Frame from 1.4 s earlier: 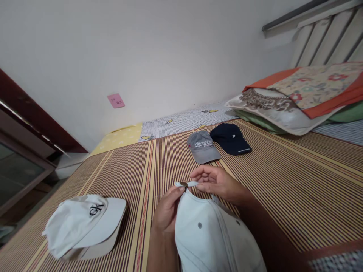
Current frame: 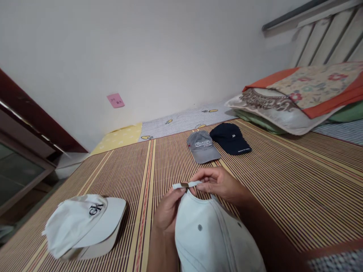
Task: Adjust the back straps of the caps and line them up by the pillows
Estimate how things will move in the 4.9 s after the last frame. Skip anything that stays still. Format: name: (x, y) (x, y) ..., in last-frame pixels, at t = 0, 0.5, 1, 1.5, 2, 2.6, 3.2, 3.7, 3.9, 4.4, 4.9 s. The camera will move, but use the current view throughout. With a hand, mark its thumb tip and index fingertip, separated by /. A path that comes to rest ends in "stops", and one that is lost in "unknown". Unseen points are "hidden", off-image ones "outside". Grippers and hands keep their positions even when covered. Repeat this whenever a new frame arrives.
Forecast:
pale blue baseball cap: (215, 234) (209, 234) (205, 231) (209, 231) (209, 232) (209, 230) (207, 229) (204, 229) stops
left hand: (187, 188)/(190, 187) (180, 187)/(182, 191) (176, 185)/(179, 187) (176, 186)/(178, 182) (171, 186)/(178, 184) (175, 183)/(175, 187) (172, 184)/(172, 186) (169, 182)/(170, 181) (169, 181)/(170, 183) stops
right hand: (194, 188)/(190, 183) (197, 179)/(189, 186) (204, 179)/(194, 172) (206, 177)/(189, 175) (212, 185)/(193, 173) (212, 179)/(194, 171) (214, 184)/(200, 175) (208, 177)/(202, 176) (204, 174)/(201, 174) stops

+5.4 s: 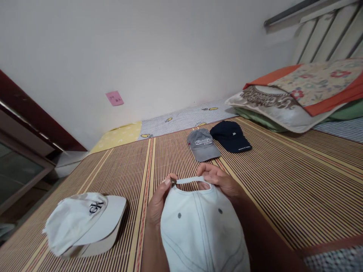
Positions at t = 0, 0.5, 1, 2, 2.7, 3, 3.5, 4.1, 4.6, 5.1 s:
left hand: (171, 178)/(171, 181) (168, 177)/(174, 179) (171, 181)/(172, 179) (171, 180)/(170, 178) (171, 178)/(171, 179) (167, 181)/(169, 177) (169, 189)/(170, 169) (171, 183)/(172, 174) (166, 177)/(169, 177) (172, 178)/(173, 184)
right hand: (202, 176)/(199, 176) (203, 179)/(198, 178) (203, 179)/(198, 178) (203, 180)/(200, 178) (203, 178)/(199, 177) (209, 182)/(199, 173) (208, 181)/(190, 175) (207, 179)/(193, 171) (201, 172)/(194, 169) (207, 176)/(199, 168)

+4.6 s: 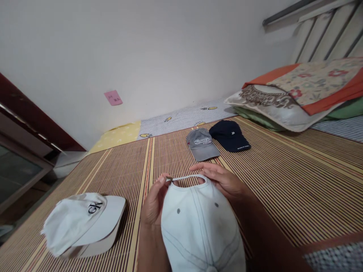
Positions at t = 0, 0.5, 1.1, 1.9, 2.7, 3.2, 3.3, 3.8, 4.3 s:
pale blue baseball cap: (201, 224) (204, 226) (200, 225) (224, 234) stops
left hand: (165, 177)/(168, 176) (171, 177)/(172, 183) (166, 178)/(165, 182) (191, 181)/(189, 189) (195, 183)/(188, 194) (192, 183)/(186, 191) (192, 183)/(187, 190) (191, 184)/(187, 192) (191, 186)/(186, 192)
right hand: (200, 171)/(193, 168) (207, 175)/(198, 167) (196, 173)/(190, 180) (194, 190)/(194, 184) (196, 193)/(198, 188) (193, 194)/(191, 185) (192, 193)/(192, 186) (195, 193)/(194, 186) (196, 194)/(194, 186)

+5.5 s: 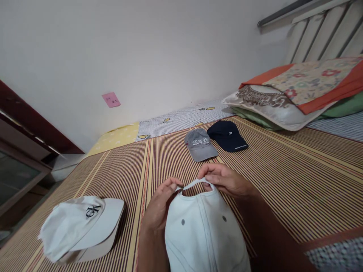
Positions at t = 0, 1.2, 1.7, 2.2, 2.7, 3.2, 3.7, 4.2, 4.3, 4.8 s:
pale blue baseball cap: (205, 230) (204, 228) (201, 226) (198, 225) (200, 225) (214, 231) (228, 234) stops
left hand: (179, 183)/(180, 186) (170, 185)/(171, 179) (168, 184)/(170, 179) (164, 182)/(166, 176) (167, 181)/(167, 180) (176, 182)/(175, 181) (194, 184)/(191, 190) (193, 186)/(190, 193) stops
right hand: (204, 178)/(201, 178) (211, 186)/(199, 175) (203, 177)/(196, 170) (198, 174)/(193, 172) (201, 169)/(199, 174) (195, 175)/(192, 175) (196, 190)/(196, 184) (195, 193)/(197, 186) stops

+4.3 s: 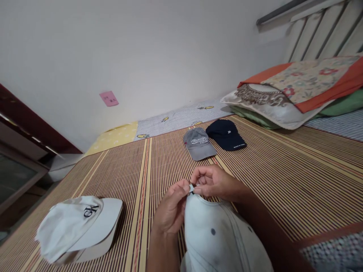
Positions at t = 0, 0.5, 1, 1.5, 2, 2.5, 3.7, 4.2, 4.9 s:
pale blue baseball cap: (223, 235) (223, 235) (219, 233) (207, 228) (210, 227) (210, 227) (204, 232) stops
left hand: (191, 185)/(187, 194) (193, 185)/(188, 194) (188, 186)/(182, 191) (176, 187)/(174, 179) (177, 188)/(175, 181) (175, 185)/(176, 181) (173, 199)/(176, 186) (174, 194)/(179, 186) (166, 186)/(172, 189)
right hand: (192, 192)/(194, 185) (195, 192)/(197, 186) (195, 179)/(194, 181) (200, 174)/(194, 175) (203, 170)/(197, 172) (201, 170)/(197, 173) (193, 176)/(190, 180) stops

